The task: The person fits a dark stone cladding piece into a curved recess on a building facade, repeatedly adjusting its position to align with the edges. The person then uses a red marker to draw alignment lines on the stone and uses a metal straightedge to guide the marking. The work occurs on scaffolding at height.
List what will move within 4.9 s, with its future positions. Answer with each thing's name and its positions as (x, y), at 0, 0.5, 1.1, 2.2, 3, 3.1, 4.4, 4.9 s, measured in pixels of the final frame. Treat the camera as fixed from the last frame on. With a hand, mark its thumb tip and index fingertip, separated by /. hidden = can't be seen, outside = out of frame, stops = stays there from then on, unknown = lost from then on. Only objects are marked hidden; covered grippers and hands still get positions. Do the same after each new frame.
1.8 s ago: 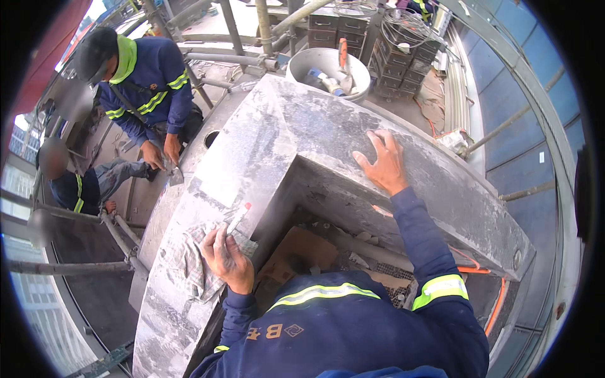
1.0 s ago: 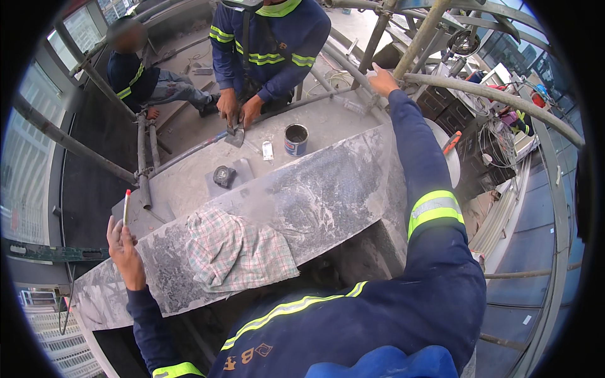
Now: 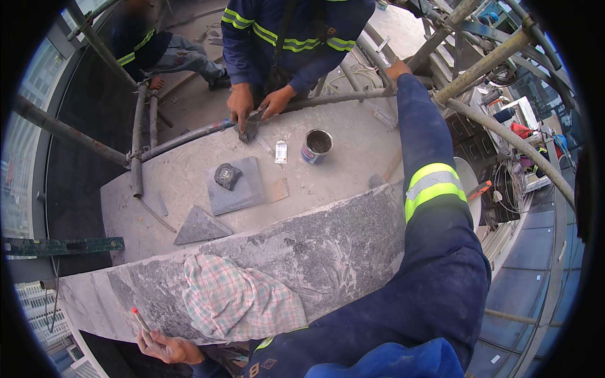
red-capped marker: (143, 323) (146, 316) (152, 301) (152, 294) (144, 298) (145, 298) (152, 296) (153, 296)
left hand: (150, 335)/(140, 328) (152, 329)/(143, 323) (156, 319)/(147, 312) (155, 313)/(146, 306) (148, 313)/(139, 306) (148, 314)/(139, 306) (154, 314)/(145, 306) (156, 314)/(146, 308)
right hand: (387, 70)/(394, 61) (390, 71)/(394, 58) (381, 200)/(381, 171) (378, 195)/(385, 170) (364, 194)/(375, 171) (365, 194)/(375, 170) (373, 193)/(382, 170) (373, 191)/(381, 170)

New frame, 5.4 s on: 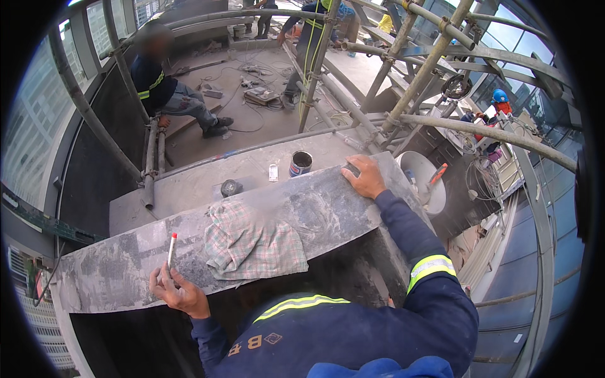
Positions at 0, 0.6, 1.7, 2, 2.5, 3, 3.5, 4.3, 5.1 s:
red-capped marker: (171, 252) (167, 255) (159, 269) (163, 262) (148, 294) outside outside hidden hidden
metal straightedge: hidden hidden (277, 78) (281, 83) (227, 87) outside hidden hidden hidden
left hand: (170, 270)/(163, 262) (168, 274)/(160, 267) (162, 283)/(155, 277) (166, 278)/(158, 272) (163, 311)/(156, 309) outside outside outside unknown
right hand: (343, 171)/(347, 159) (308, 112)/(312, 101) (284, 74)/(277, 89) (275, 75)/(276, 76) (210, 80)/(196, 91) outside unknown

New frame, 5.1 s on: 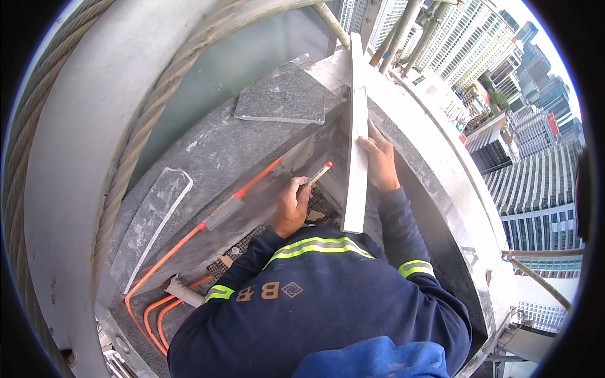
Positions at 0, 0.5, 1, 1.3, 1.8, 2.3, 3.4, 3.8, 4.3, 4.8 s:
red-capped marker: (318, 175) (331, 167) (327, 165) (333, 165) (332, 162) (334, 166) (330, 167) stops
left hand: (310, 187)/(308, 181) (324, 182)/(325, 177) (321, 179)/(323, 177) (327, 180)/(328, 177) (325, 177)/(325, 174) (327, 179)/(327, 177) (323, 181)/(323, 177) (323, 179)/(324, 176) stops
right hand: (359, 140)/(366, 123) (359, 141)/(364, 121) (364, 144)/(367, 121) (365, 143)/(369, 123) (363, 146)/(363, 126) (365, 144)/(365, 122) (358, 114)/(358, 99) (359, 115)/(360, 99) stops

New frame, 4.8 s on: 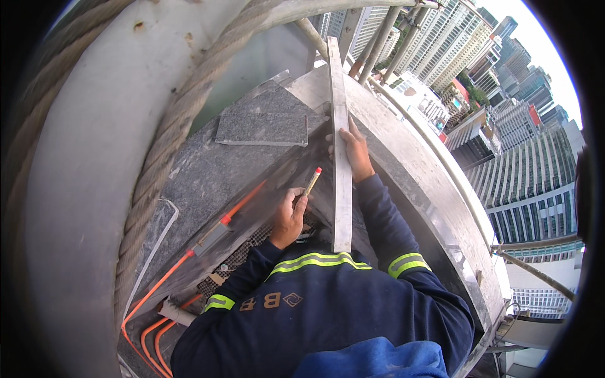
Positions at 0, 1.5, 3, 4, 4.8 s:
red-capped marker: (311, 183) (355, 173) (328, 166) (361, 159) (388, 91)
metal straightedge: (341, 140) (355, 134) (348, 138) stops
left hand: (306, 196)/(305, 193) (342, 189)/(344, 181) (319, 187)/(323, 182) (351, 178)/(354, 178) (325, 186)/(319, 183)
right hand: (342, 131)/(347, 114) (352, 111)/(344, 103) (354, 120)/(359, 110) (354, 165)/(335, 157) (385, 92)/(372, 84)

